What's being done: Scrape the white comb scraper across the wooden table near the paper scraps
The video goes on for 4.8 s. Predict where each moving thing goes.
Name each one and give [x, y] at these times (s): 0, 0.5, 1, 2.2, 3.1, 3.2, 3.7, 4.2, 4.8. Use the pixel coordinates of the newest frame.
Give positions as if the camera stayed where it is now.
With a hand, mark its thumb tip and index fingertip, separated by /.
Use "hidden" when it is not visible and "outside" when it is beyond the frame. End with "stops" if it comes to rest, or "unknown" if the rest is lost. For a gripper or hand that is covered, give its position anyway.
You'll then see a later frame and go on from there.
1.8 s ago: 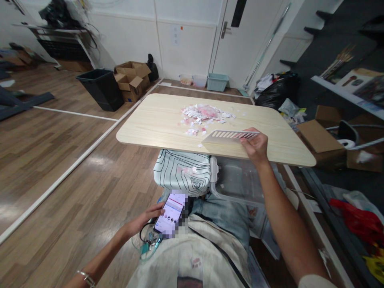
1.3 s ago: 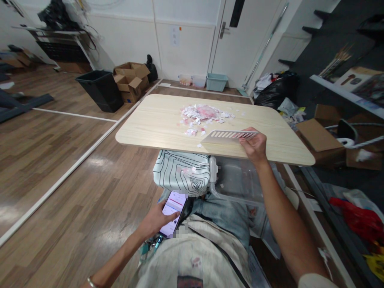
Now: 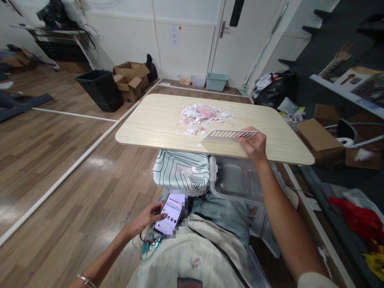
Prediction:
left hand: [169, 215]/[167, 213] [170, 216]/[173, 210] [172, 215]/[176, 205] [176, 214]/[175, 203] [170, 210]/[172, 211] [170, 210]/[171, 211] [167, 211]/[169, 212] [163, 218]/[163, 215] [164, 212]/[163, 214]

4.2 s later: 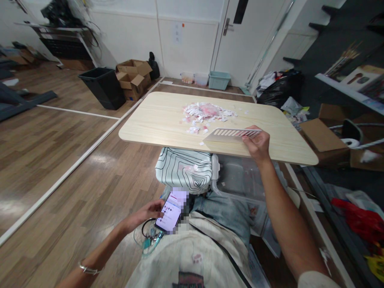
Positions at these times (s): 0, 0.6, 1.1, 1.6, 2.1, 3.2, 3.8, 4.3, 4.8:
left hand: [165, 214]/[165, 211] [166, 209]/[165, 211] [167, 210]/[165, 210] [164, 215]/[166, 211] [166, 214]/[165, 211] [168, 207]/[164, 210] [165, 211]/[166, 210] [162, 219]/[165, 212] [176, 209]/[176, 203]

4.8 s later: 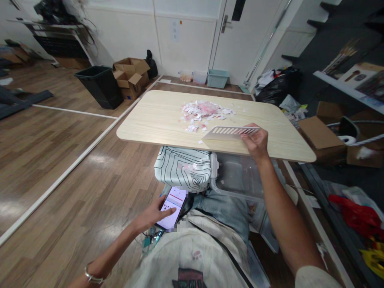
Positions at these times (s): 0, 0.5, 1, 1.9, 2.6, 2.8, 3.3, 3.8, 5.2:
left hand: [175, 207]/[175, 201] [174, 201]/[175, 205] [167, 205]/[164, 210] [165, 210]/[166, 210] [164, 216]/[159, 215] [164, 213]/[160, 214] [166, 220]/[171, 211] [168, 224]/[172, 210] [168, 223]/[173, 210]

